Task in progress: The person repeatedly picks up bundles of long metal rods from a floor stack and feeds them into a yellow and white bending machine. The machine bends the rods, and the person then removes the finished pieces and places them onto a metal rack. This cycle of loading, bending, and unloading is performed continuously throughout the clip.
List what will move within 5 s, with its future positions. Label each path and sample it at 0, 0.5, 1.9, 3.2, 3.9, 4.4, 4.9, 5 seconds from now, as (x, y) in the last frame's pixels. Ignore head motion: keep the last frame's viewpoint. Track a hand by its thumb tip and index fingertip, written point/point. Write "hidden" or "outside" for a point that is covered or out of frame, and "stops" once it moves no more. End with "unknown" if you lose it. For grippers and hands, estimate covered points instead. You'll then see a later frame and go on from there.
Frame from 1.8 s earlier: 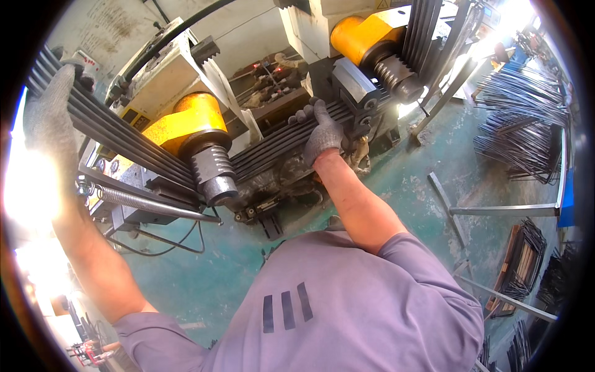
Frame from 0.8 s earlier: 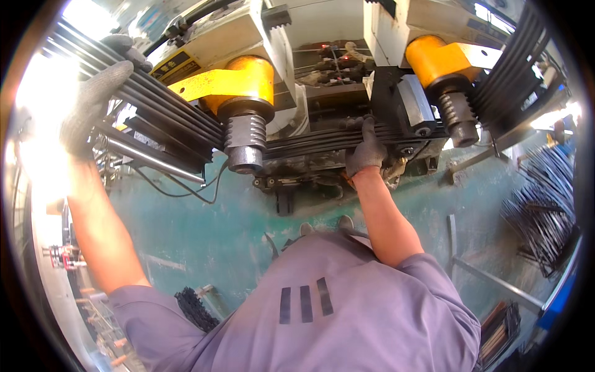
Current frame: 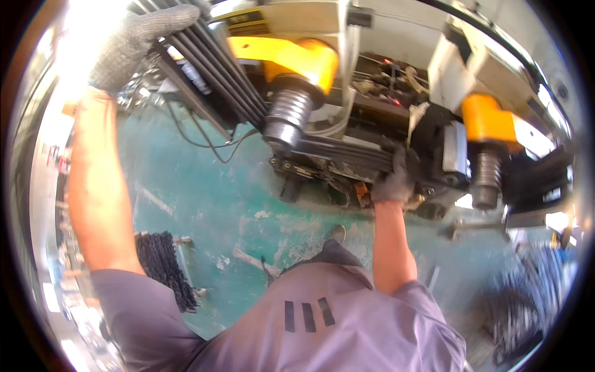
bundle of dark metal rods: (358, 156) (300, 288) outside hidden hidden hidden hidden hidden
left hand: (201, 7)/(212, 5) (131, 283)/(126, 274) outside outside (214, 345)/(217, 344) (177, 323)/(179, 322) (161, 306)/(163, 305) (158, 303)/(161, 302)
right hand: (406, 155)/(404, 151) (381, 214)/(369, 213) (190, 355)/(197, 347) (190, 333)/(181, 328) (152, 268)/(148, 256) (153, 270)/(154, 262) (141, 270)/(147, 272) (140, 271)/(147, 272)

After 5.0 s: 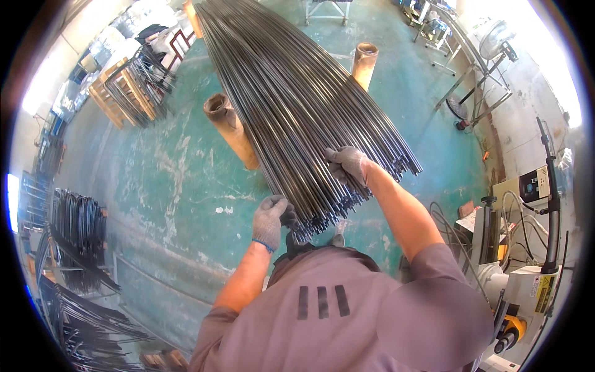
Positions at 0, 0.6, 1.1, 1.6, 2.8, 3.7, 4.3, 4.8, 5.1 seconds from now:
bundle of dark metal rods: (288, 107) (297, 153) (374, 272) (448, 320) (477, 348) (466, 355) (462, 351) (475, 358) (482, 363)
left hand: (284, 200)/(285, 200) (308, 142)/(313, 151) (352, 142)/(356, 150) (489, 262)/(491, 258) (508, 233)/(506, 239) (498, 211)/(503, 229) (495, 190)/(496, 185) (505, 200)/(504, 204) (499, 175)/(501, 179)
right hand: (327, 152)/(333, 167) (393, 343)/(401, 338) (393, 356)/(393, 357) (424, 359)/(424, 356) (469, 364)/(465, 364) (474, 359)/(466, 357) (478, 353)/(475, 352) outside outside

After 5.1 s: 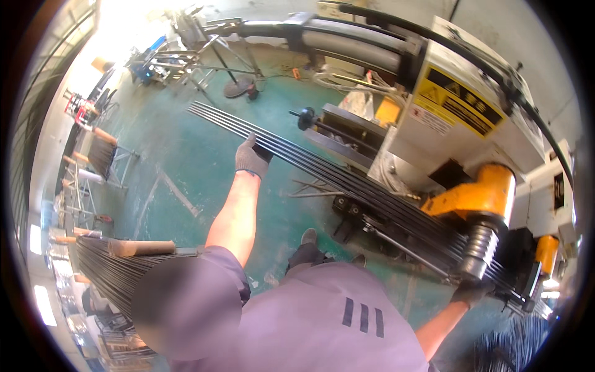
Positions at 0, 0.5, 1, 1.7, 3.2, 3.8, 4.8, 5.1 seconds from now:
bundle of dark metal rods: (495, 272) (467, 254) (464, 255) (443, 270) (482, 247) (491, 262) (503, 276) (504, 276)
left hand: (250, 134)/(258, 131) (194, 111)/(204, 108) (202, 114)/(203, 110) (308, 205)/(315, 201) (335, 154)/(350, 158) (298, 47)/(316, 49) unknown
right hand: (489, 281)/(485, 273) (409, 320)/(418, 321) (405, 329)/(402, 330) (429, 301)/(423, 306) (511, 251)/(507, 251) stops

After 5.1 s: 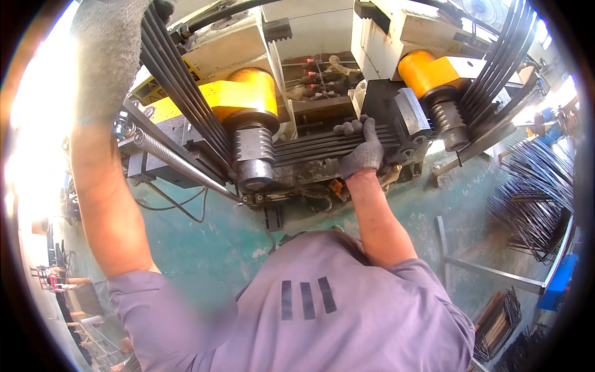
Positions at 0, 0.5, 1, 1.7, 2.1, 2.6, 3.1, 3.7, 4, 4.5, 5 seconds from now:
bundle of dark metal rods: (318, 146) (319, 148) (321, 148) (326, 149) (329, 148) (333, 151) (336, 281) (269, 342) outside hidden hidden
left hand: outside outside outside/(154, 1) (94, 29)/(106, 22) (97, 45)/(103, 46) (130, 30)/(134, 40) (85, 331)/(95, 324) outside outside outside outside
right hand: (373, 118)/(364, 118) (371, 117)/(362, 118) (371, 117)/(362, 118) (365, 129)/(359, 131) (362, 131)/(358, 133) (365, 129)/(358, 130) (388, 186)/(378, 185) (218, 250)/(223, 254) (182, 332)/(191, 331) unknown

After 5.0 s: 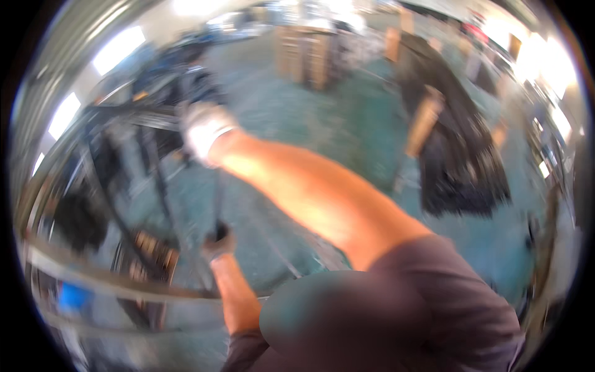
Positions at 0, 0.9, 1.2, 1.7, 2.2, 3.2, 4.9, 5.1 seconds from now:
bundle of dark metal rods: hidden hidden hidden (462, 143) (456, 164) (504, 338) hidden hidden
left hand: (207, 231)/(209, 223) (404, 188)/(404, 189) (412, 190)/(409, 190) (454, 164)/(455, 171) (461, 158)/(462, 163) (559, 231)/(558, 235) (539, 309)/(535, 315) (535, 315)/(531, 320)
right hand: (198, 140)/(197, 121) (450, 171)/(455, 174) (456, 166)/(456, 172) (473, 191)/(475, 208) (433, 334)/(434, 341) outside unknown

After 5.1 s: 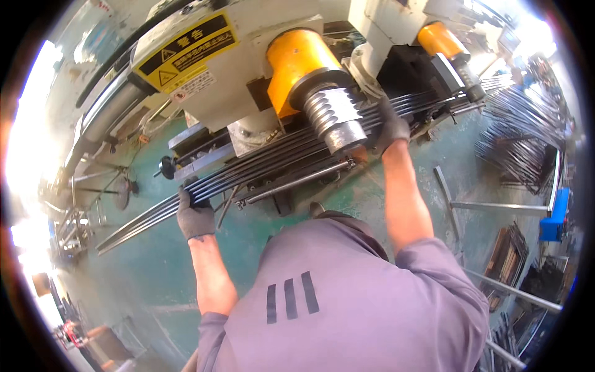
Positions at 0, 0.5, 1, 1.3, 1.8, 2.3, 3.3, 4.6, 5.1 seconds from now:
bundle of dark metal rods: (364, 120) (380, 118) (358, 122) (360, 129) (388, 130) (366, 157) (375, 100) (398, 96) (376, 97)
left hand: (179, 190)/(184, 181) (167, 206)/(177, 194) (114, 242)/(116, 235) (103, 248)/(106, 242) (108, 259)/(112, 251) (251, 226)/(245, 217) (190, 191)/(196, 181) (409, 5)/outside unknown
right hand: (391, 97)/(385, 99) (410, 95)/(398, 96) (428, 167)/(418, 173) (422, 224)/(415, 229) (411, 193)/(405, 201) (386, 163)/(387, 170) (418, 104)/(406, 98) (408, 69)/(398, 74) (401, 70)/(394, 73)

